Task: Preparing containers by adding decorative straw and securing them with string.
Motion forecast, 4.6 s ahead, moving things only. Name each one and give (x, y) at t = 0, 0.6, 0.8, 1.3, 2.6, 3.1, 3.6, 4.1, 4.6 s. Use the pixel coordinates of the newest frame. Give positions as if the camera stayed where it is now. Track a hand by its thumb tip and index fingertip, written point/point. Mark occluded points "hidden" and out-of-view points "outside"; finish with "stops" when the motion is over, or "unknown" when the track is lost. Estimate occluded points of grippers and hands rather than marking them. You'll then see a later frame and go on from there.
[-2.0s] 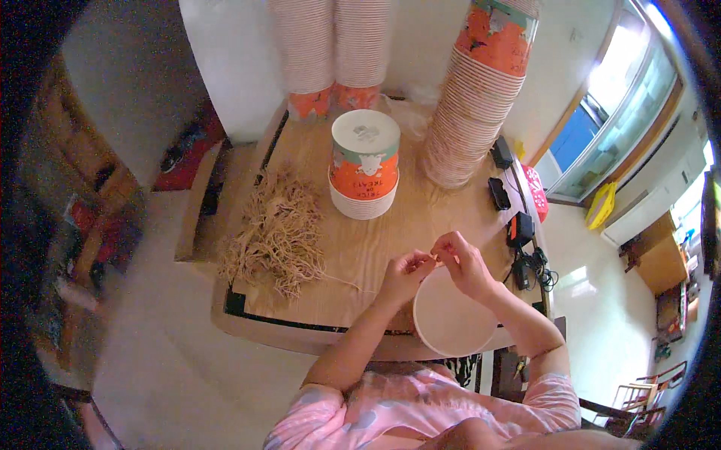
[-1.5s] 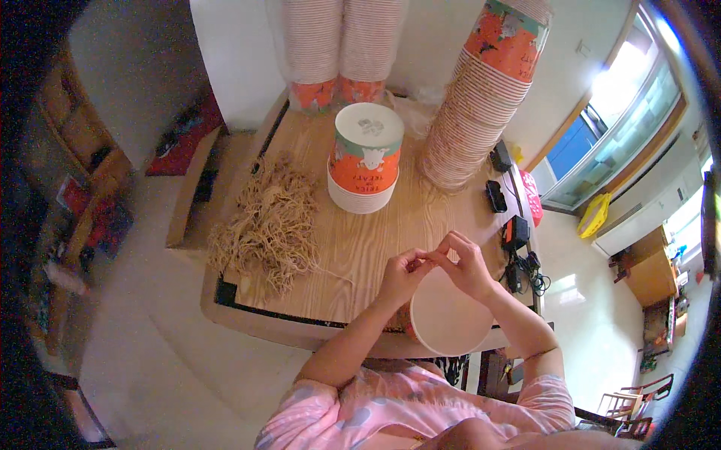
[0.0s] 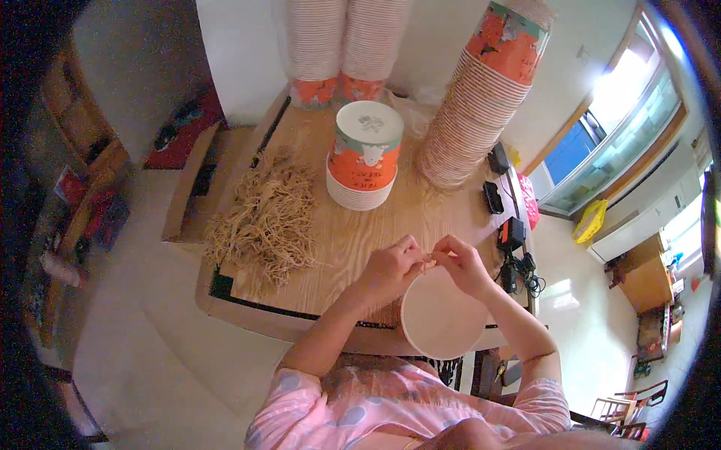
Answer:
piece of tan twine: (431, 262) (428, 262) (433, 261) (426, 264) (422, 265) (420, 267) (413, 267) (406, 266) (413, 267)
left hand: (421, 269)/(423, 264) (423, 269)/(426, 264) (425, 264)/(421, 261) (420, 257)/(420, 260) (418, 261)/(418, 263) (414, 258)/(418, 257) (399, 259)/(401, 258) (398, 260)/(399, 256) (414, 269)/(414, 261)
right hand: (435, 255)/(435, 255) (437, 254)/(435, 256) (438, 254)/(437, 253) (433, 263)/(434, 260) (426, 270)/(429, 262) (428, 266)/(428, 264) (427, 266)/(428, 262) (418, 267)/(418, 263) (420, 265)/(419, 264)

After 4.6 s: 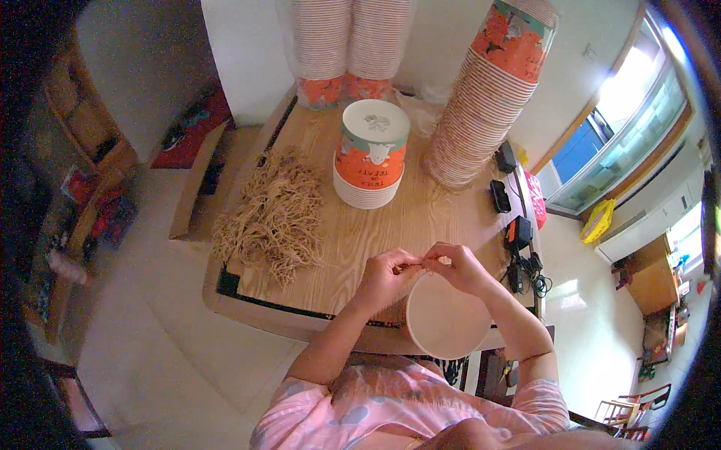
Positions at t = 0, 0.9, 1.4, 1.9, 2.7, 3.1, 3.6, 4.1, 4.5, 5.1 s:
left hand: (420, 268)/(420, 259) (407, 268)/(403, 266) (409, 268)/(406, 266) (409, 267)/(409, 267) (413, 264)/(411, 259) stops

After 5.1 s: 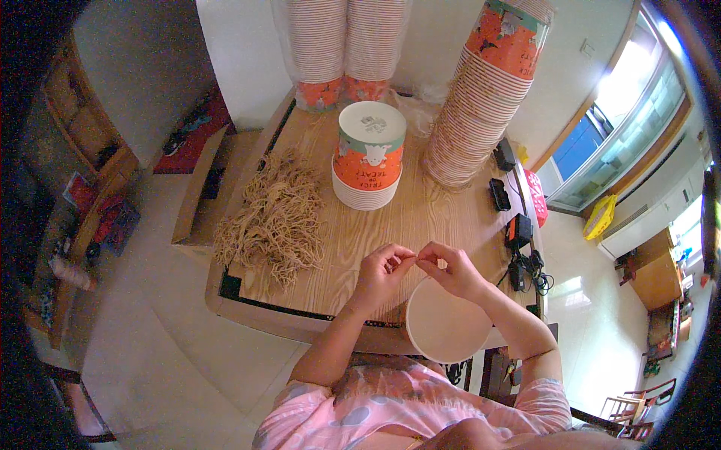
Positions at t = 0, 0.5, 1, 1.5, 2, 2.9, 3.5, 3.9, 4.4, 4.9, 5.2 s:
orange paper bucket with white interior: (447, 319) (447, 319) (450, 318) (452, 315) (449, 312) (427, 350) (421, 353) (421, 354) (421, 359) (424, 356) (424, 354)
piece of tan twine: (417, 258) (417, 257) (419, 255) (418, 257) (404, 256) (436, 312) (425, 302) (414, 297) (418, 312) (416, 311) (418, 306)
left hand: (413, 259)/(410, 254) (413, 259)/(410, 256) (412, 255)/(408, 254) (409, 256)/(405, 253) (385, 254)/(380, 255) (423, 310)/(423, 309) (424, 290)/(421, 290) (407, 286)/(402, 288) (414, 313)/(425, 294) (408, 308)/(406, 306) (415, 301)/(411, 298)
right hand: (421, 264)/(420, 262) (420, 264)/(420, 260) (426, 260)/(426, 259) (418, 254)/(418, 255) (426, 263)/(427, 266) (440, 312)/(435, 316) (429, 293)/(423, 302) (419, 303)/(417, 310) (418, 318)/(417, 323) (422, 310)/(421, 318) (421, 305)/(418, 315)

